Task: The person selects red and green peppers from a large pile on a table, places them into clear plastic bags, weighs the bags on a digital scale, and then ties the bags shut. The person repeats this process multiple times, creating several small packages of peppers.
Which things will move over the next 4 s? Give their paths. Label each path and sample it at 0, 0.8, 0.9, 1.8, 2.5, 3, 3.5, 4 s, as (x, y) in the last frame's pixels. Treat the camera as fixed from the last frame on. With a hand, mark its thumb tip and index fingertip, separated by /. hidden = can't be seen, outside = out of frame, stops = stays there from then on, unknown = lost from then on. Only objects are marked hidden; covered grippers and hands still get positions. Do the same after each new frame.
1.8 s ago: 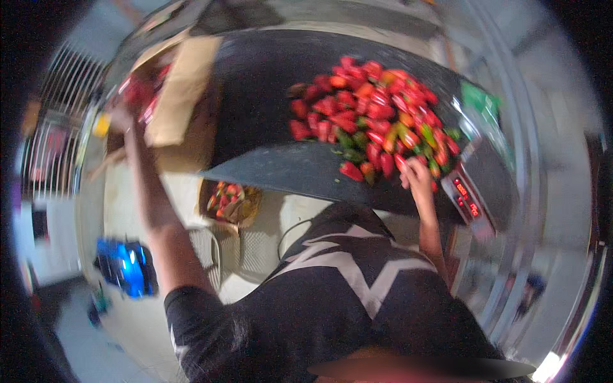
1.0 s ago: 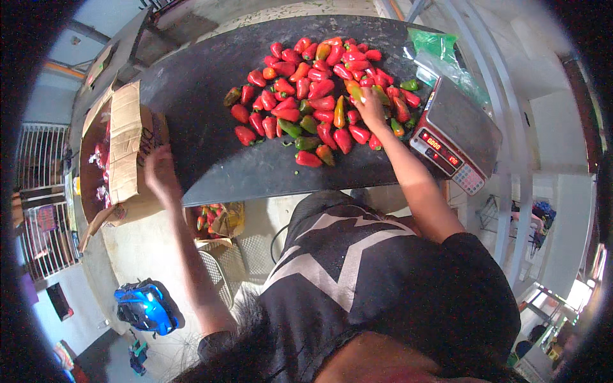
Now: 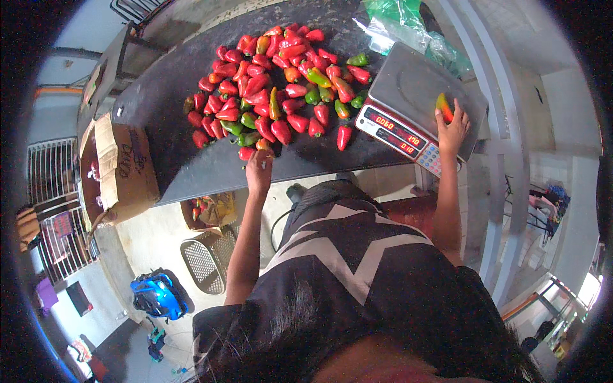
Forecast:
red pepper: (298, 123) (298, 122) (298, 119) (416, 85) (417, 94) stops
left hand: (269, 158)/(268, 152) (229, 193)/(229, 187) (226, 194)/(226, 189) (255, 169)/(256, 164) (272, 163)/(272, 156) (278, 161)/(278, 155) (267, 183)/(266, 180) (256, 201)/(255, 195)
right hand: (436, 109)/(456, 99) (307, 126)/(306, 115) (304, 126)/(302, 114) (412, 89)/(424, 81) (452, 104)/(461, 95) (449, 101)/(454, 94) (418, 30)/(428, 26) (417, 14)/(423, 15)

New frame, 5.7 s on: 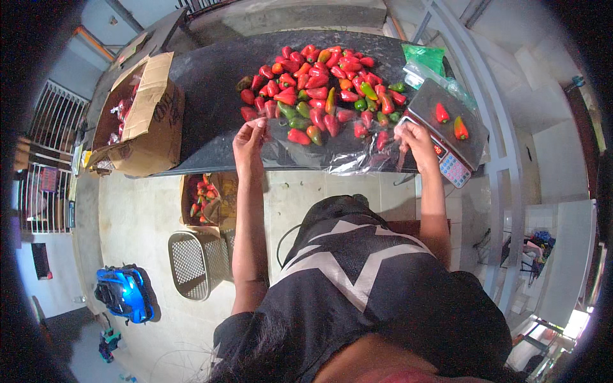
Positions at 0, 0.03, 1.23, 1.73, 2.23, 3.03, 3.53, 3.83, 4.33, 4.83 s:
green-orange pepper: (461, 128) (461, 128) (461, 128) (461, 128) (461, 128) (461, 128) (461, 128) (453, 125) (404, 122) (389, 91)
clear plastic bag: (335, 148) (335, 148) (332, 151) (335, 168) (345, 150) (390, 121) (395, 120) (395, 103) (400, 78) (382, 78)
left hand: (260, 121)/(265, 123) (263, 120)/(267, 123) (318, 127)/(316, 138) (315, 130)/(321, 141) (322, 123)/(329, 126) (369, 101)/(376, 109) (376, 106)/(375, 103) (382, 97)/(378, 90) (391, 99)/(400, 88) (356, 96)/(357, 90)
right hand: (392, 131)/(394, 135) (391, 134)/(393, 137) (339, 125)/(331, 122) (335, 142)/(329, 143) (349, 155)/(340, 156) (418, 87)/(409, 94) (440, 105)/(440, 100) (449, 129)/(459, 118) (392, 108)/(388, 102) (395, 84)/(385, 76)

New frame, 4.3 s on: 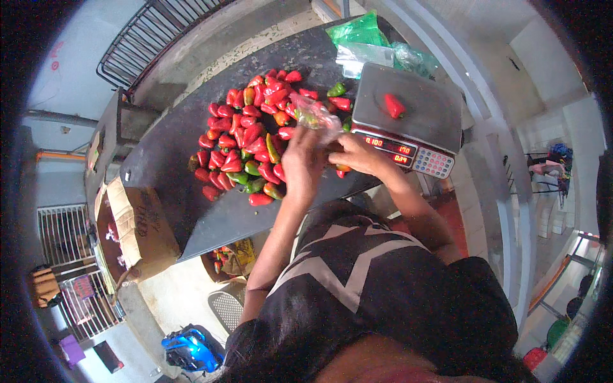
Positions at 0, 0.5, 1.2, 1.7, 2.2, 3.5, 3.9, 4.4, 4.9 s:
green-orange pepper: (342, 169) (313, 132) (291, 135) (277, 147) hidden (299, 140) (301, 139) hidden hidden
red pepper: (394, 106) (394, 106) (394, 106) (394, 106) (394, 106) (390, 101) (358, 92) (322, 136) (301, 164)
clear plastic bag: (316, 117) (300, 121) (279, 133) (269, 147) (303, 153) (313, 142) (312, 143) (314, 134) (302, 157)
left hand: (317, 149)/(321, 130) (282, 160)/(279, 155) (304, 153)/(300, 150) (303, 149)/(301, 145) (312, 153)/(315, 144) (286, 135)/(282, 125) (285, 127)/(284, 117) (316, 134)/(310, 130) (326, 140)/(321, 134)
right hand: (323, 158)/(318, 147) (319, 117)/(306, 111) (299, 130)/(292, 124) (279, 140)/(283, 128) (302, 157)/(300, 153) (388, 106)/(393, 89) (368, 97)/(362, 79) (320, 141)/(309, 135) (306, 155)/(306, 142)

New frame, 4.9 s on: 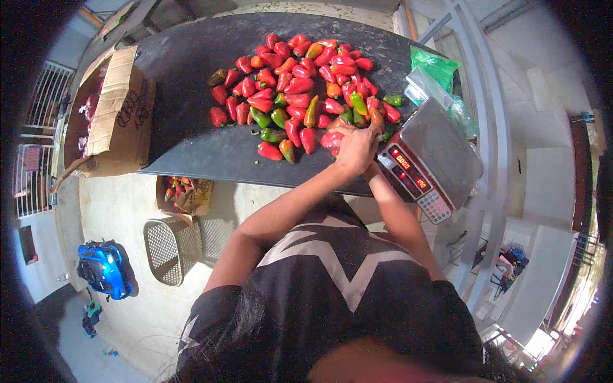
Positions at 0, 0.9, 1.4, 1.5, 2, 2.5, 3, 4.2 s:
green-orange pepper: hidden (340, 128) (351, 136) (351, 137) (356, 143) hidden hidden hidden
red pepper: (332, 142) (322, 126) (341, 118) (335, 116) (330, 139) hidden hidden (284, 155)
clear plastic bag: (337, 137) (338, 116) (365, 108) (365, 96) (364, 105) (367, 84) (332, 164) (303, 147)
left hand: (375, 137)/(372, 130) (354, 82)/(355, 80) (382, 81)/(384, 64) (370, 86)/(367, 34) (355, 106)/(358, 115) (343, 124)/(348, 106) (338, 138)/(351, 113) (309, 139)/(311, 131)
right hand: (339, 136)/(344, 126) (369, 110)/(370, 107) (335, 114)/(333, 96) (354, 93)/(352, 80) (346, 73)/(339, 66) (327, 140)/(321, 111) (322, 107)/(324, 100) (331, 141)/(331, 135)

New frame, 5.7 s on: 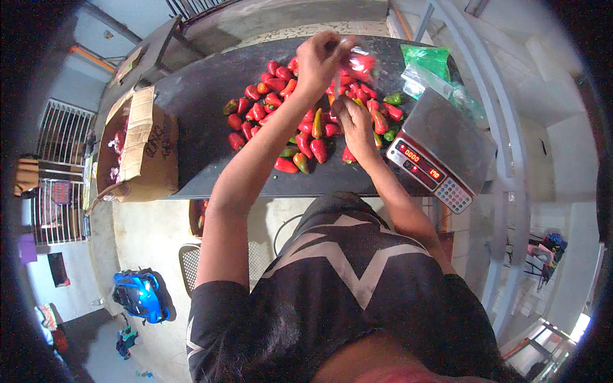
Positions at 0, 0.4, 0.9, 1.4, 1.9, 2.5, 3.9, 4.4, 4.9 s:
green-orange pepper: hidden hidden hidden (364, 115) (399, 149) (390, 166) (367, 97) hidden hidden
red pepper: (359, 66) (350, 153) (362, 121) (374, 87) (392, 146) (373, 155) (373, 120) (369, 127) (365, 133)
clear plastic bag: (354, 67) (352, 144) (344, 106) (368, 100) (394, 145) (377, 152) (371, 106) (366, 117) (362, 126)
left hand: (347, 46)/(340, 46) (349, 131)/(353, 125) (336, 91)/(337, 85) (354, 88)/(353, 89) (379, 123)/(378, 117) (369, 129)/(369, 124) (359, 106)/(357, 110) (363, 117)/(359, 116) (359, 116)/(355, 112)
right hand: (337, 104)/(336, 109) (382, 100)/(380, 107) (361, 119)/(360, 131) (340, 114)/(327, 120) (391, 109)/(365, 105) (382, 109)/(369, 107) (363, 122)/(358, 129) (369, 128)/(369, 126) (364, 108)/(362, 111)

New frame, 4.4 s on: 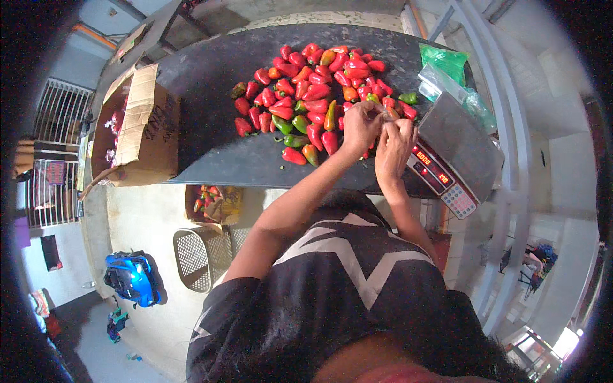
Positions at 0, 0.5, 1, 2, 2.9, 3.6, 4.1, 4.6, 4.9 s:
red pepper: (388, 127) (382, 132) (389, 107) (403, 157) (409, 156) (420, 163) (351, 124) (260, 88) (210, 75)
clear plastic bag: (385, 116) (381, 124) (388, 99) (405, 151) (410, 152) (423, 159) (414, 143) (366, 125) (207, 83)
left hand: (382, 116)/(378, 114) (379, 114)/(375, 110) (402, 124)/(394, 93) (405, 145)/(406, 136) (409, 144)/(408, 137) (423, 151)/(425, 143) (414, 149)/(412, 145) (361, 132)/(357, 132) (186, 89)/(198, 86)
right hand: (388, 128)/(388, 125) (384, 107)/(381, 109) (396, 94)/(396, 85) (413, 145)/(414, 142) (413, 137)/(419, 137) (428, 154)/(428, 147) (419, 139)/(420, 143) (370, 114)/(369, 120) (322, 108)/(323, 115)

